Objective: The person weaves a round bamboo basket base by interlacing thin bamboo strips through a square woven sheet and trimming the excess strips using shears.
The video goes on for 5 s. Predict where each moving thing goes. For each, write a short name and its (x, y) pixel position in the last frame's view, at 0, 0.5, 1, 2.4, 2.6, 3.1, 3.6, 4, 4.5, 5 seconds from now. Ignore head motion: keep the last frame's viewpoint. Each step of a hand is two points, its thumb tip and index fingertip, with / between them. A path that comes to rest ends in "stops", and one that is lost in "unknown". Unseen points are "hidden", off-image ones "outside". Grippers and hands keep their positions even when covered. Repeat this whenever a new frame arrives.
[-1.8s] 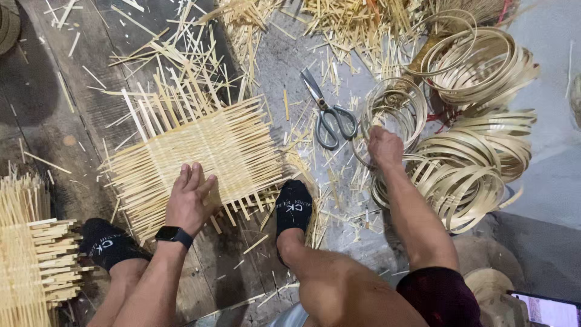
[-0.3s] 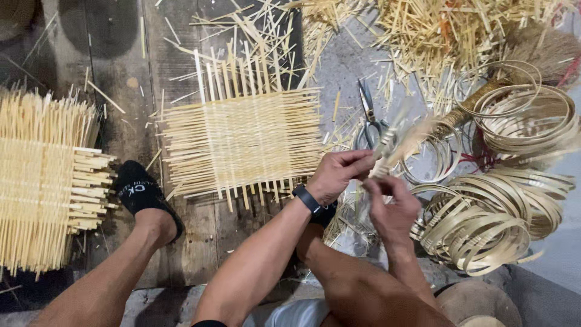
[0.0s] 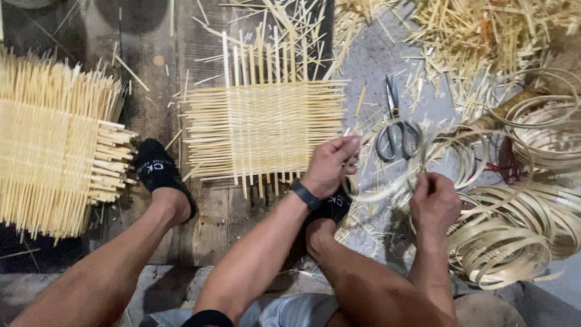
bamboo ring: (385, 165) (349, 184) (342, 175) (316, 202) (307, 172) (300, 162) (292, 130) (278, 127) (275, 120) (275, 124)
left hand: (354, 142)/(362, 140) (279, 160)/(286, 124) (267, 155)/(282, 130) (287, 114)/(293, 154) (281, 117)/(304, 137) (269, 106)/(276, 124) (241, 106)/(245, 101) (240, 122)/(237, 115) (241, 116)/(235, 113) (239, 122)/(234, 115)
right hand: (421, 171)/(428, 172) (375, 153)/(377, 146) (383, 145)/(383, 134) (296, 155)/(296, 146) (305, 141)/(311, 122) (354, 119)/(337, 132) (328, 118)/(331, 105) (314, 128)/(317, 113) (312, 116)/(316, 111) (311, 119)/(316, 114)

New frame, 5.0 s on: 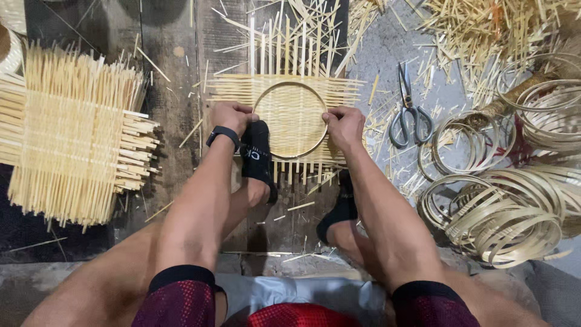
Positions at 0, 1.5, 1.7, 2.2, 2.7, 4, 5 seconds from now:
woven bamboo sheet: (289, 116) (283, 110) (285, 118) (292, 105) (290, 115) (311, 103) (314, 113)
bamboo ring: (290, 120) (285, 122) (286, 128) (291, 105) hidden hidden hidden
metal shears: (409, 109) (409, 109) (409, 109) (409, 109) (406, 105) (352, 132) (364, 122)
round wooden mold: hidden hidden hidden hidden (290, 115) (310, 108) (315, 116)
left hand: (254, 118)/(249, 112) (286, 81)/(284, 84) (285, 86)/(281, 92) (301, 89)/(289, 65) (288, 147)/(297, 143) (327, 125)/(294, 90) (315, 145)/(313, 94)
right hand: (326, 115)/(330, 111) (295, 82)/(295, 85) (298, 87)/(299, 99) (466, 117)/(474, 119) (395, 132)/(406, 123) (345, 145)/(362, 141) (369, 131)/(380, 125)

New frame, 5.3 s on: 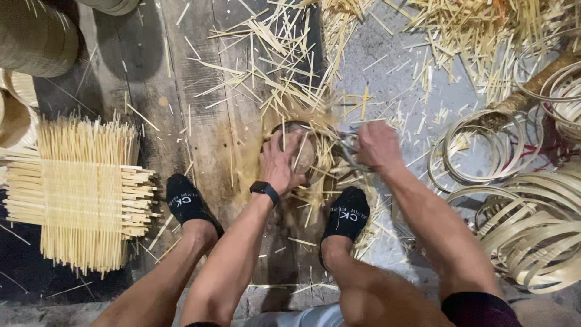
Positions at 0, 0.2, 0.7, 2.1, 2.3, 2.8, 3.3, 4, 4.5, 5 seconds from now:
metal shears: (347, 144) (351, 145) (339, 139) (348, 141) (342, 148) (355, 138) (350, 141) (330, 136) (332, 136) (402, 121)
round wooden mold: (296, 149) (293, 150) (297, 151) (296, 156) (295, 158) (294, 156) (294, 157) stops
left hand: (303, 181)/(298, 134) (317, 165)/(281, 131) (309, 178)/(301, 133) (317, 169)/(291, 133) (316, 168)/(288, 133) (315, 170)/(290, 133) (315, 178)/(300, 138) (302, 185)/(315, 154) (308, 183)/(304, 142) (309, 181)/(304, 144)
right hand: (356, 145)/(368, 136) (359, 151)/(376, 139) (348, 147)/(359, 133) (351, 156)/(372, 142) (348, 159)/(364, 145) (370, 142)/(377, 137) (360, 147)/(372, 139) (344, 148)/(351, 132) (354, 148)/(364, 136) (388, 128)/(403, 138)

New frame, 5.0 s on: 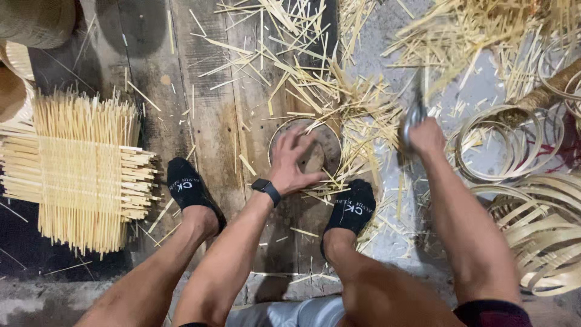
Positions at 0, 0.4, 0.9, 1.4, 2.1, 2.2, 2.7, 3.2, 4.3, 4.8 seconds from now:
woven bamboo sheet: (305, 153) (312, 156) (316, 156) (314, 155) (317, 147) (326, 154) (293, 152) (271, 136) (191, 43) (191, 43)
bamboo ring: (305, 153) (312, 156) (316, 156) (314, 155) (317, 147) (326, 154) (293, 152) (271, 136) (191, 43) (191, 43)
metal shears: (416, 114) (408, 129) stops
round wooden mold: (306, 153) (309, 160) (312, 157) (311, 154) (321, 150) (333, 159) (330, 168) (363, 157) (324, 142) (323, 148)
left hand: (317, 174)/(314, 136) (311, 117)/(303, 119) (291, 118)/(285, 111) (281, 153)/(276, 151) (292, 171)/(290, 157) (311, 176)/(303, 155) (257, 137)/(267, 140) (249, 172)/(251, 148) (184, 118)/(169, 93) (153, 198)/(149, 186)
right hand: (400, 121)/(416, 131) (344, 152)/(345, 147) (345, 155)/(356, 144) (346, 157)/(350, 160) (350, 156)/(371, 141) (335, 174)/(349, 153) (341, 184)/(342, 154) (381, 174)/(369, 148) (341, 147)/(333, 142) (354, 171)/(342, 173)

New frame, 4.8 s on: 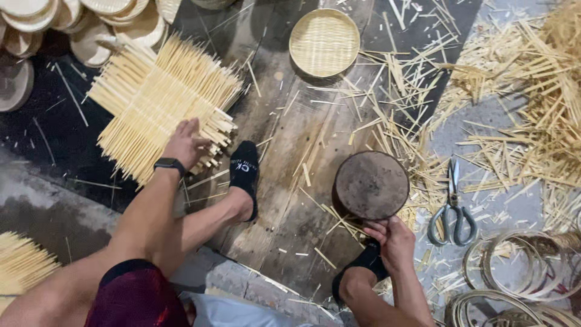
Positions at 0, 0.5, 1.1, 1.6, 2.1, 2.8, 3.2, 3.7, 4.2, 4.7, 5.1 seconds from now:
round wooden mold: (371, 185) (364, 175) hidden hidden hidden hidden hidden hidden hidden hidden hidden
woven bamboo sheet: (165, 107) (169, 107) (364, 177) (378, 187) (364, 185) (367, 177) (350, 182) (352, 183) (368, 192) stops
bamboo ring: hidden hidden hidden hidden hidden hidden hidden (532, 257) outside (538, 255) (419, 277)
small bunch of bamboo rings: (513, 266) (513, 266) (513, 266) (513, 266) (513, 266) (513, 266) (513, 266) (513, 262) (527, 270) stops
left hand: (205, 154)/(207, 143) (194, 131)/(194, 126) (344, 218)/(341, 199) (341, 196)/(337, 172) (332, 195)/(324, 169) (336, 214)/(354, 191) (329, 215)/(346, 195) (329, 221)/(342, 199) (430, 237)/(439, 213) (480, 273)/(482, 275) (425, 208)/(426, 220)
right hand: (394, 216)/(380, 213) (376, 221)/(366, 217) (431, 223)/(403, 209) (417, 230)/(450, 228) (368, 218)/(390, 204) (368, 215)/(392, 202) (445, 238)/(463, 236) (500, 267)/(505, 266) (566, 301)/(566, 300) (484, 273)/(480, 270) (438, 236)/(450, 230)

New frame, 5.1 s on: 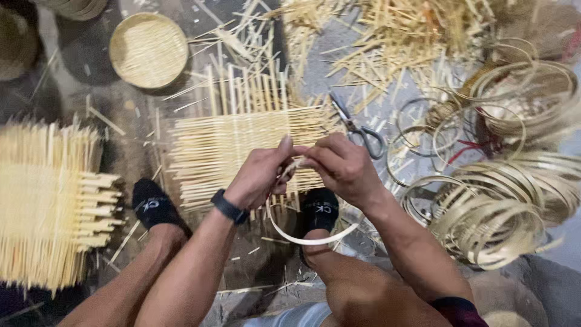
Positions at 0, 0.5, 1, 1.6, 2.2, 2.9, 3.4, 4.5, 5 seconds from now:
woven bamboo sheet: (252, 153) (252, 153) (252, 153) (252, 153) (252, 153) (252, 153) (252, 153) (238, 137) (252, 155)
bamboo ring: (313, 202) (295, 216) (286, 182) (269, 165) (260, 153) (260, 151) (258, 153) (253, 149) (261, 162)
left hand: (289, 140)/(305, 148) (255, 131)/(275, 180) (238, 136)/(241, 146) (214, 135)/(226, 145) (226, 160)/(222, 148) (226, 158)/(221, 152) (223, 156)/(223, 149) (246, 119)/(247, 116) (252, 117)/(249, 124)
right hand: (304, 159)/(307, 148) (277, 175)/(286, 172) (330, 139)/(317, 154) (311, 154)/(307, 148) (293, 148)/(297, 142) (293, 142)/(297, 139) (292, 146)/(294, 143) (243, 184)/(239, 155) (268, 122)/(276, 133)

